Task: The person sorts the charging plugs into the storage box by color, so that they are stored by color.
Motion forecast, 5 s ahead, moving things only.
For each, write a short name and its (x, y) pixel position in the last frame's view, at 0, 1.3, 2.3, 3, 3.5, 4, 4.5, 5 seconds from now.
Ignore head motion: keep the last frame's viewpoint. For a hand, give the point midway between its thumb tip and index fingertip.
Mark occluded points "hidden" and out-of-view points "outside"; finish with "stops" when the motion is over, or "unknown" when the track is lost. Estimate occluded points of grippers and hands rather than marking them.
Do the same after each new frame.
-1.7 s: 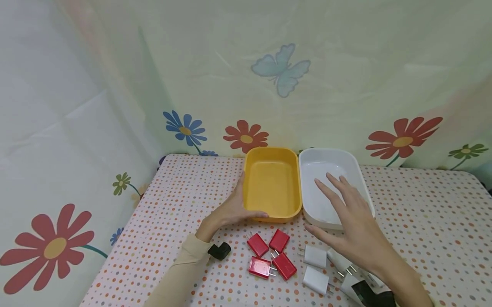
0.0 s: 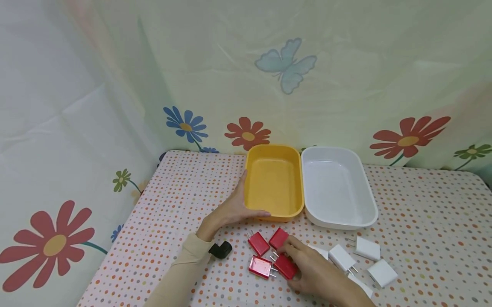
red charging plug: (285, 266) (290, 216) (263, 189) (260, 200) stops
right hand: (292, 271) (299, 217) (275, 190) (269, 201) (269, 198) (270, 192) (266, 231) (265, 260)

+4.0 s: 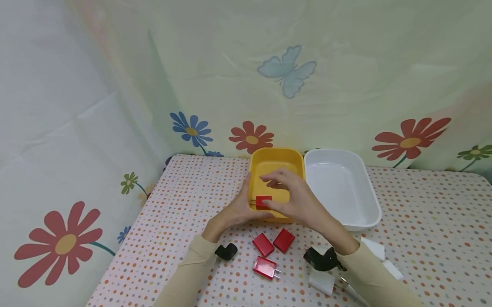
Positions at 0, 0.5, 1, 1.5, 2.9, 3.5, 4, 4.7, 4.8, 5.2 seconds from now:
red charging plug: (265, 268) (265, 268) (265, 268) (265, 269) (283, 239) (288, 188) (285, 194) (282, 203) stops
right hand: (273, 192) (270, 230) (269, 260) (274, 270) (291, 242) (298, 190) (295, 196) (293, 206) stops

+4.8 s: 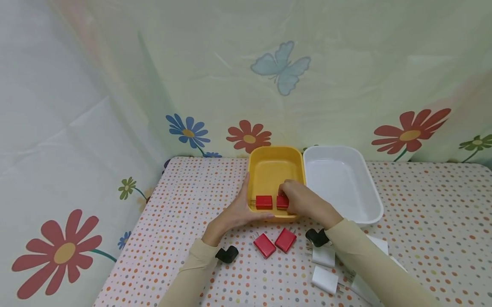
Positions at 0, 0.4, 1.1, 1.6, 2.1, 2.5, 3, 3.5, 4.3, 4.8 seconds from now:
red charging plug: (285, 240) (285, 240) (285, 240) (285, 240) (283, 244) (283, 245) (285, 248) (287, 248) (290, 244) (289, 194)
right hand: (293, 204) (294, 203) (291, 207) (285, 235) (291, 248) (291, 251) (294, 249) (294, 250) (295, 250) (296, 198)

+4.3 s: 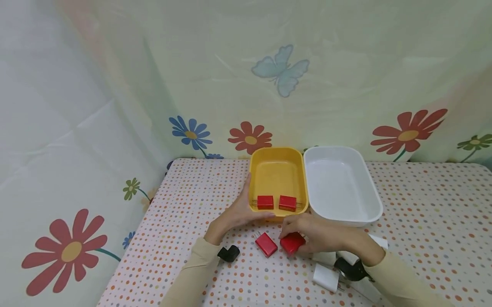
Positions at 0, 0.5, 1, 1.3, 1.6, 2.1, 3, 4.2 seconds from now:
red charging plug: (292, 243) (291, 194) (281, 174) (280, 180) (280, 185) (284, 189) stops
right hand: (297, 249) (297, 198) (289, 176) (288, 182) (290, 188) (295, 189) (292, 183) (277, 241)

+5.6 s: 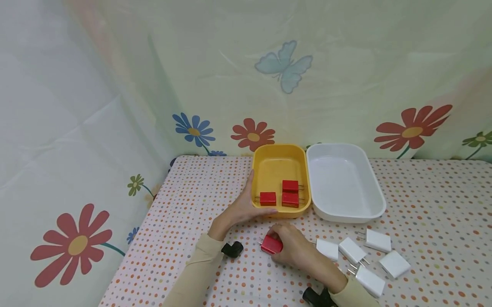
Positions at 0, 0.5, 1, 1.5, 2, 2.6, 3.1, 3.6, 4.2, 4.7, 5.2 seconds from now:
red charging plug: (271, 245) (275, 247) (291, 199) (273, 172) (271, 178) (267, 184) stops
right hand: (281, 249) (283, 251) (297, 202) (283, 173) (278, 179) (276, 185) (273, 180) (285, 199) (333, 257) (335, 277) (332, 277)

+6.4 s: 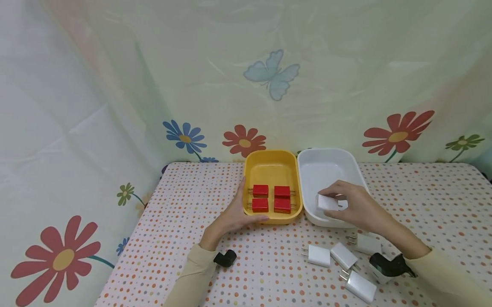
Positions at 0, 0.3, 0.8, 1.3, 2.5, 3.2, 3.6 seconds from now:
white charging plug: (328, 202) (322, 203) (318, 205) stops
right hand: (332, 205) (327, 206) (322, 207) (319, 206) (331, 226) (322, 257) (322, 257)

